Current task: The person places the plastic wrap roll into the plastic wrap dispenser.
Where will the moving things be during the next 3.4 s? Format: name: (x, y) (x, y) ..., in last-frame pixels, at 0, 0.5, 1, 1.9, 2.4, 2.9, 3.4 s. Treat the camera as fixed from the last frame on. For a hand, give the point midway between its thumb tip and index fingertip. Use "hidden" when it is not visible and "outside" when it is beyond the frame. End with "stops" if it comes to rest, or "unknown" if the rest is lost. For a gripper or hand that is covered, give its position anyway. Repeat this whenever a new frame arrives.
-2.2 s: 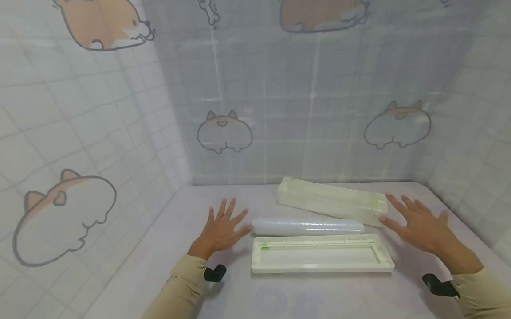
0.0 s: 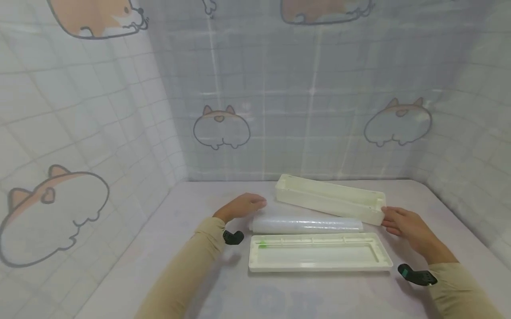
left hand: (258, 203) (265, 195) (271, 193) (273, 189) stops

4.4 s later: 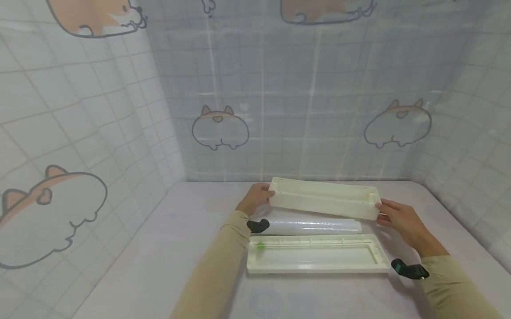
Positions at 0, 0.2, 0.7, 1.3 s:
cream plastic dispenser box: (324, 198) (323, 199) (317, 202) (311, 205)
left hand: (267, 191) (265, 192) (259, 194) (252, 198)
right hand: (373, 203) (371, 202) (367, 206) (360, 208)

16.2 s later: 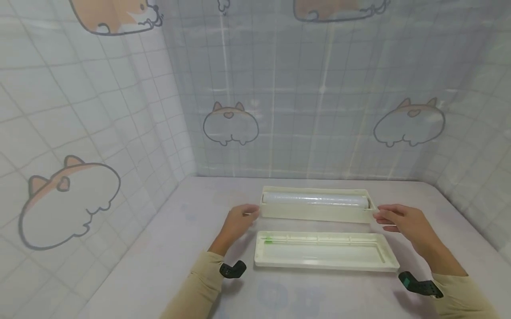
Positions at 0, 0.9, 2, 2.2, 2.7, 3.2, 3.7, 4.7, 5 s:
dispenser lid with green cutter: (325, 251) (325, 251) (325, 250) (324, 249) (323, 245) (323, 243) (321, 240) (322, 234) (322, 231)
left hand: (251, 211) (253, 230) (255, 235) (254, 233) (254, 227) (254, 223) (251, 221) (251, 217) (250, 216)
right hand: (374, 210) (377, 230) (379, 240) (378, 238) (378, 232) (380, 228) (377, 230) (380, 224) (381, 220)

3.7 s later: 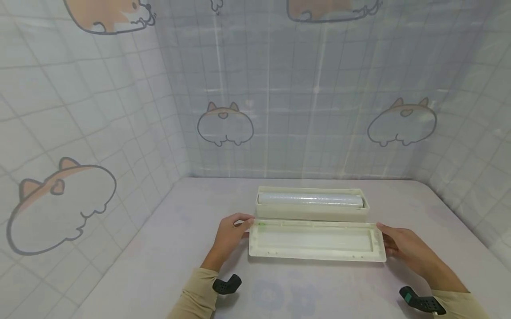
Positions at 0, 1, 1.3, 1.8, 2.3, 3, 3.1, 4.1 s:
dispenser lid with green cutter: (316, 240) (317, 234) (317, 231) (316, 224) (316, 220) (317, 209) (316, 208) (320, 198)
left hand: (246, 221) (246, 217) (245, 216) (244, 214) (244, 210) (243, 202) (242, 199) (249, 191)
right hand: (372, 229) (375, 222) (375, 219) (376, 215) (376, 214) (375, 203) (375, 202) (379, 197)

